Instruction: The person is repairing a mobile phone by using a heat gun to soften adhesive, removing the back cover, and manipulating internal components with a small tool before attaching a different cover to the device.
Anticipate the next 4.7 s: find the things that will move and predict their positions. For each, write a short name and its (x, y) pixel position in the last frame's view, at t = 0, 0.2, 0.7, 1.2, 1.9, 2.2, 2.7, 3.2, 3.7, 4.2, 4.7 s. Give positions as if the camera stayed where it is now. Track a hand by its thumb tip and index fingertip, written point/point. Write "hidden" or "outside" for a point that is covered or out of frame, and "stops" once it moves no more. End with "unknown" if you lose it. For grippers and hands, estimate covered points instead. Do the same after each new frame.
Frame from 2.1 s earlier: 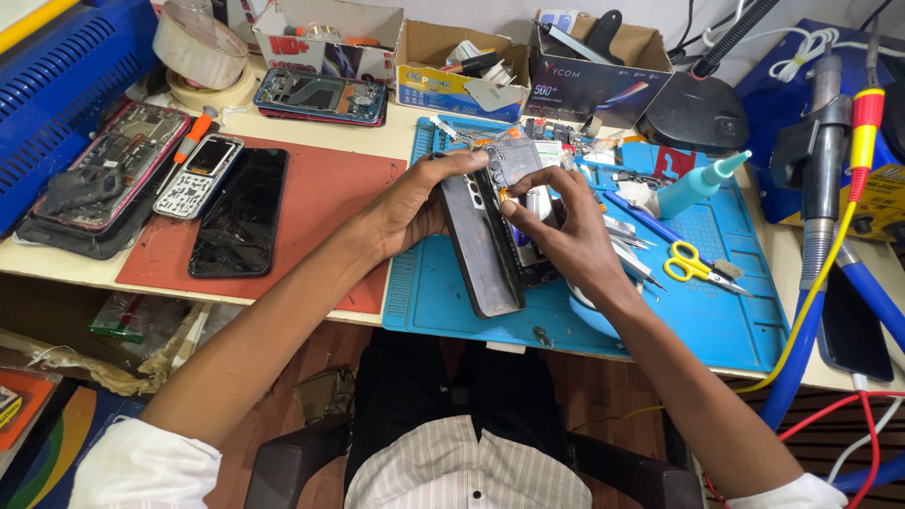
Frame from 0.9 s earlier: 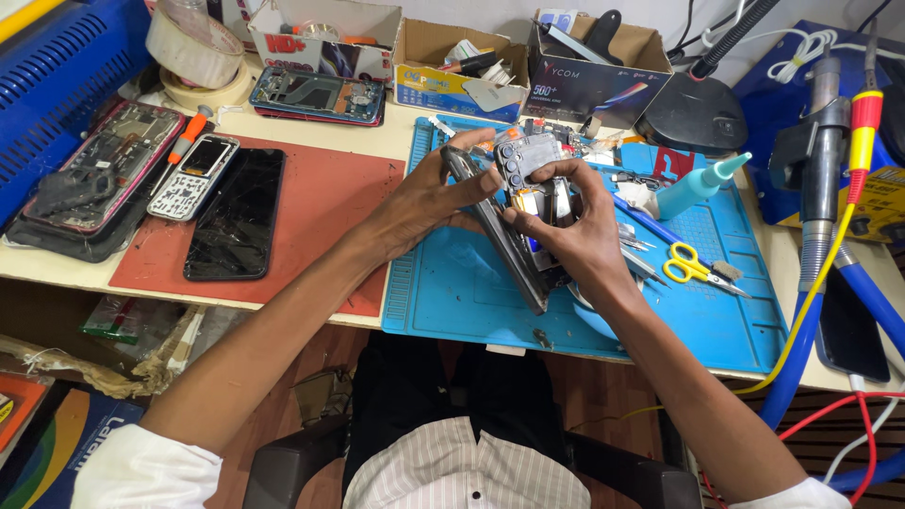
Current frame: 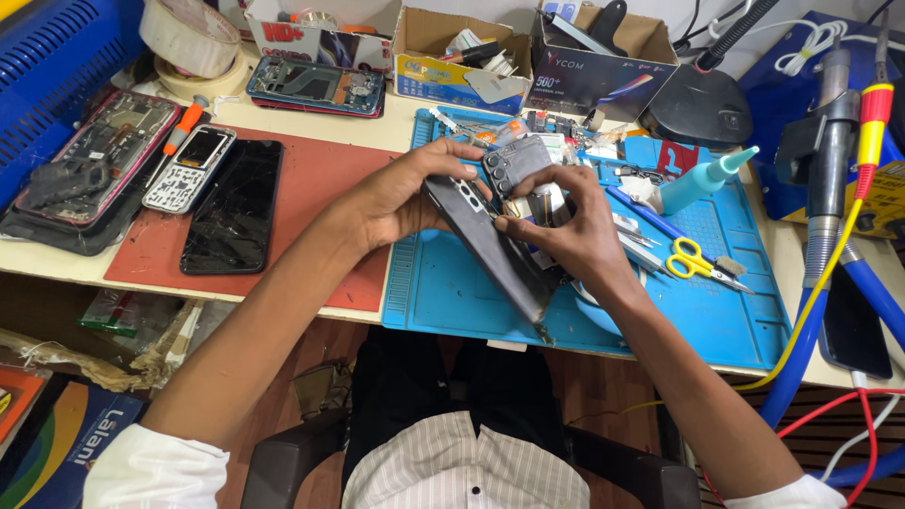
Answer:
opened smartphone body with exposed battery: (539, 205) (536, 206) (520, 213) (516, 214) (513, 220) (511, 221) (514, 221) (504, 217) (496, 211) stops
dark gray phone back cover: (488, 246) (493, 252) (500, 275) (489, 288) (478, 277) stops
thin black pry tool: hidden hidden hidden hidden hidden hidden (621, 228) (552, 174) (556, 191) (546, 195) (550, 200)
left hand: (470, 166)/(482, 154) (460, 182)/(476, 159) (477, 235)/(487, 218) (479, 248)/(486, 231) (469, 237)/(470, 226) (473, 240)/(469, 226) (474, 241)/(471, 230) (465, 245)/(466, 232) stops
right hand: (501, 230)/(523, 198) (503, 230)/(518, 209) (499, 252)/(504, 211) (496, 257)/(500, 205) (580, 174)/(562, 160) (619, 219)/(602, 210) (626, 227)/(604, 210) (532, 198)/(531, 188) (524, 218)/(527, 207) (511, 222)/(516, 209) (506, 228)/(513, 217)

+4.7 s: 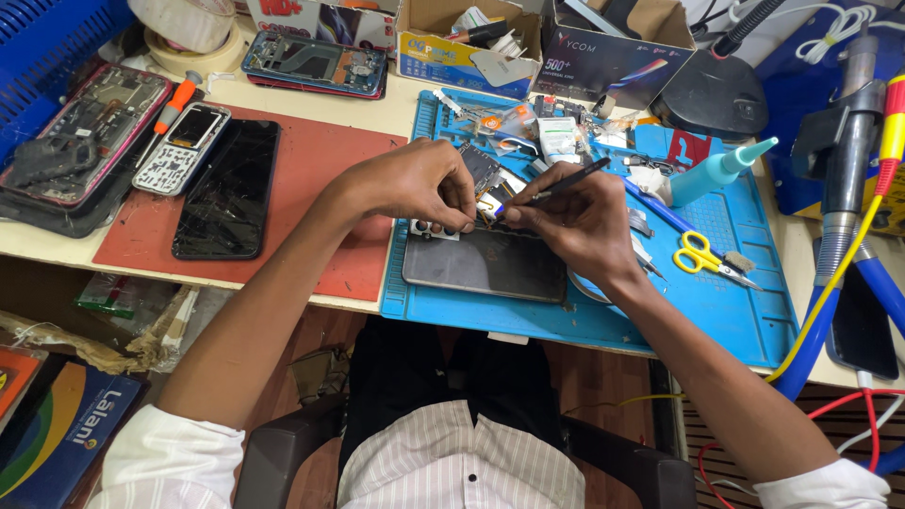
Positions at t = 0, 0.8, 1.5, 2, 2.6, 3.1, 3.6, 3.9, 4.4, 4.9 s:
thin black pry tool: (557, 185) (570, 189) (636, 133) (560, 212) (553, 222) (552, 227) (541, 235) (592, 172) (592, 183) hidden
right hand: (511, 214)/(518, 203) (517, 214)/(526, 202) (601, 172)/(606, 123) (513, 231)/(530, 222) (513, 228)/(531, 226) (511, 231)/(528, 228) (523, 235)/(518, 231) (590, 172)/(600, 114) (623, 210)/(604, 179) (592, 249)/(586, 234)

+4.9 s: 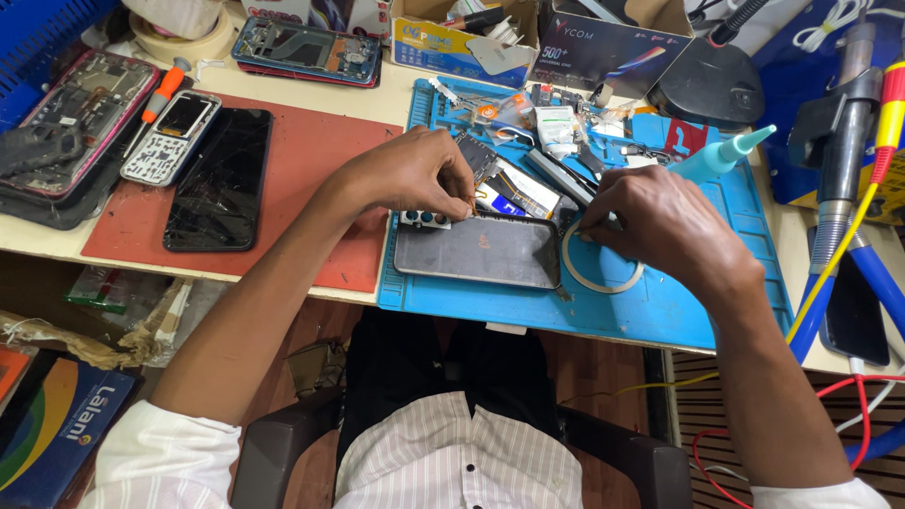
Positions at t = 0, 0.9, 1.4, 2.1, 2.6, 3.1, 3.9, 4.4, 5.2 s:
opened smartphone body with exposed battery: (501, 185) (499, 184) (490, 184) (482, 172) (494, 175) (493, 177) (491, 173) stops
right hand: (590, 239)/(584, 224) (582, 223)/(598, 216) (501, 187)/(497, 174) (493, 189)/(488, 172) (488, 222)/(478, 206) (496, 225)/(486, 214) (487, 222)/(477, 209) stops

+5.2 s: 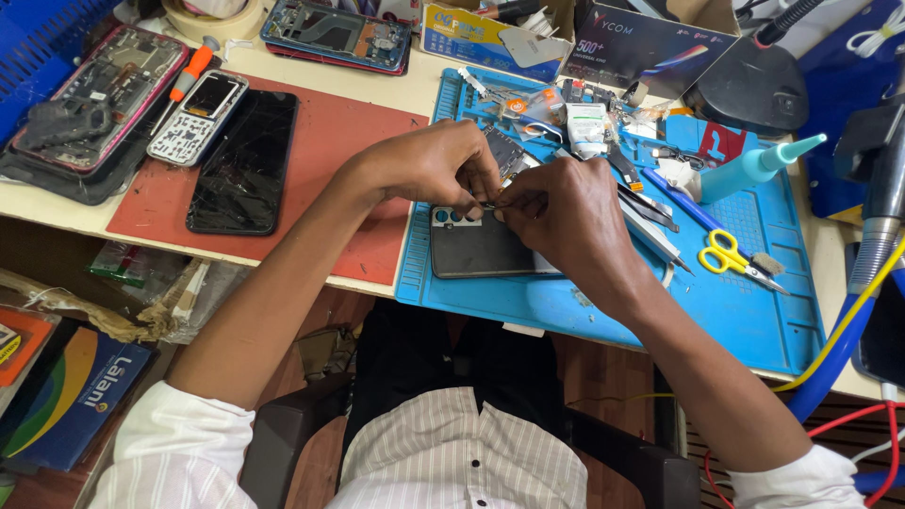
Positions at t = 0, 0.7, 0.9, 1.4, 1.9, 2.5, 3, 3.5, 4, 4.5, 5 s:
opened smartphone body with exposed battery: (513, 165) (521, 176) (521, 176) (527, 181) (529, 182) (528, 182) (521, 175) stops
thin black pry tool: hidden hidden hidden hidden (605, 188) (610, 184) (581, 158) (580, 176) stops
long gray pen-shaped tool: (631, 221) (624, 212) (622, 209) (618, 204) (637, 165) (633, 156) (654, 177) stops
left hand: (469, 211)/(494, 200) (485, 210)/(493, 199) (487, 209)/(493, 197) (485, 210)/(492, 198) (486, 213)/(493, 200) (485, 213)/(492, 200) (483, 214)/(495, 203) (484, 213)/(496, 199) stops
right hand: (509, 212)/(503, 197) (550, 190)/(545, 174) (562, 201)/(542, 185) (628, 235)/(631, 192) (642, 200)/(650, 170) (636, 186)/(630, 171) (552, 189)/(564, 161) (539, 198)/(548, 185) (537, 197)/(547, 185) (535, 198)/(545, 184) (538, 196)/(553, 184)

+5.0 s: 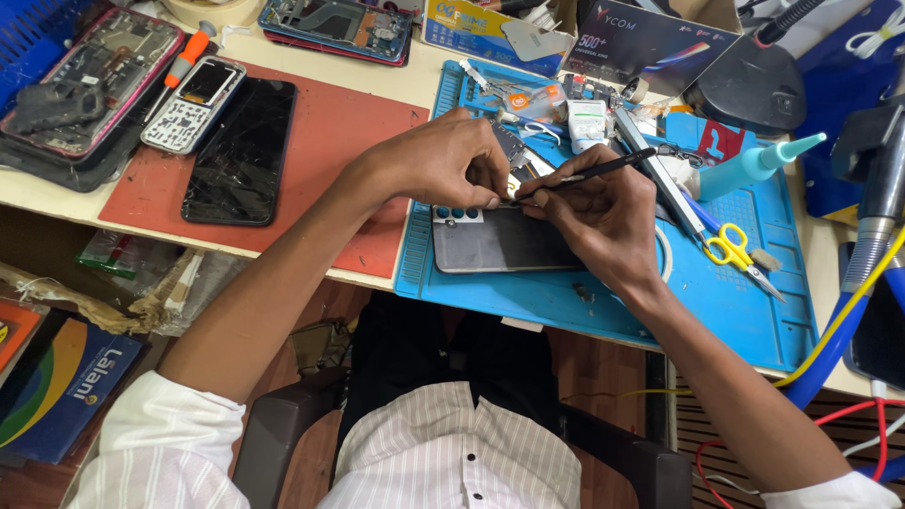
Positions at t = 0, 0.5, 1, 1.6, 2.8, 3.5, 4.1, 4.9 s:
left hand: (488, 202)/(501, 193) (488, 201)/(496, 190) (487, 200)/(497, 191) (488, 202)/(495, 192) (494, 207)/(493, 197) (497, 211)/(489, 196) (501, 214)/(493, 198) (489, 200)/(492, 188)
right hand: (541, 192)/(557, 180) (547, 189)/(566, 177) (549, 191)/(568, 179) (551, 190)/(568, 175) (549, 193)/(567, 179) (552, 192)/(567, 182) (545, 194)/(563, 184) (556, 185)/(577, 170)

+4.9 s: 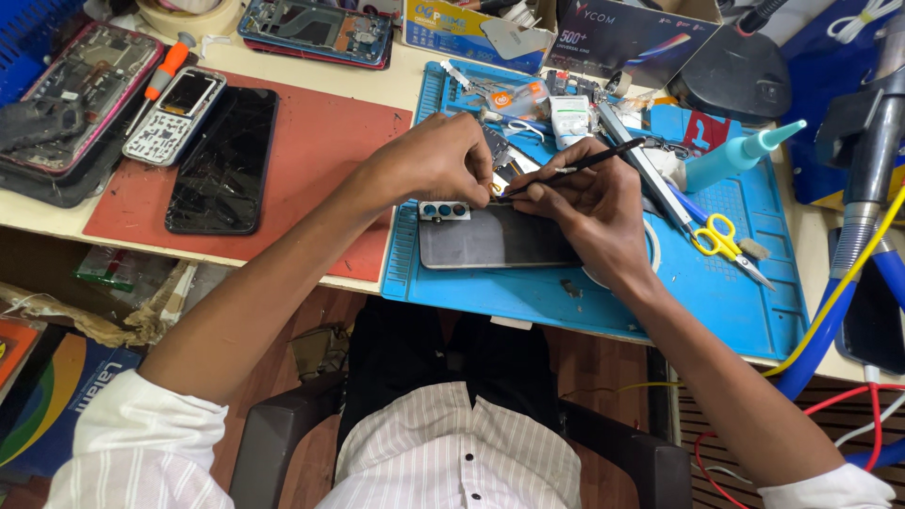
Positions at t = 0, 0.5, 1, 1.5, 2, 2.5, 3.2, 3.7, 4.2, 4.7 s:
opened smartphone body with exposed battery: (511, 168) (520, 182) (520, 181) (522, 188) (530, 185) (522, 180) (509, 178) (557, 141) (540, 141) (538, 133)
dark gray phone back cover: (499, 236) (497, 243) (501, 239) (507, 231) (525, 206) (522, 177) (510, 175) (552, 141) (535, 140) (534, 132)
thin black pry tool: (575, 165) (602, 148) (578, 178) hidden hidden hidden hidden hidden hidden hidden
left hand: (476, 201)/(479, 189) (482, 202)/(491, 192) (493, 199)/(494, 184) (490, 200)/(487, 180) (513, 149)/(507, 153) (471, 80)/(466, 98) (484, 106)/(458, 119) (504, 80)/(521, 54) (526, 128)/(522, 57) (531, 138)/(529, 51)
right hand: (539, 184)/(558, 167) (583, 197)/(585, 137) (596, 183)/(586, 155) (555, 222)/(541, 199) (549, 221)/(554, 182) (552, 186)/(551, 135) (513, 233)/(530, 159) (560, 193)/(565, 134) (551, 190)/(557, 124) (545, 192)/(550, 116)

